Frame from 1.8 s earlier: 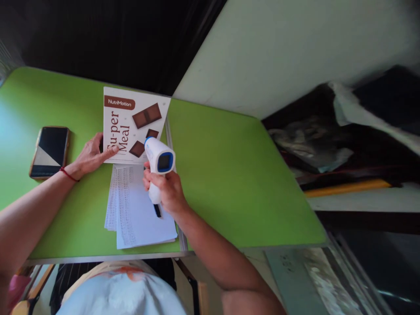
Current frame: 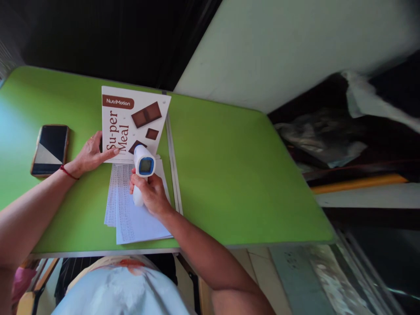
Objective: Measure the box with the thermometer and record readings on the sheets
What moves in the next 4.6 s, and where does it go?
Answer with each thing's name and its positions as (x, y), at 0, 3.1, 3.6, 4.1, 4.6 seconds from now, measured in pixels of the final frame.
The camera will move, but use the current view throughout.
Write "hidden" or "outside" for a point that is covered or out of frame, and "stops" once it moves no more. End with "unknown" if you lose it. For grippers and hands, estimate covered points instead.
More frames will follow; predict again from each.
white and blue infrared thermometer: (142, 169) (183, 167) stops
black pen: (155, 206) (155, 206) (156, 189) (163, 190) (160, 188)

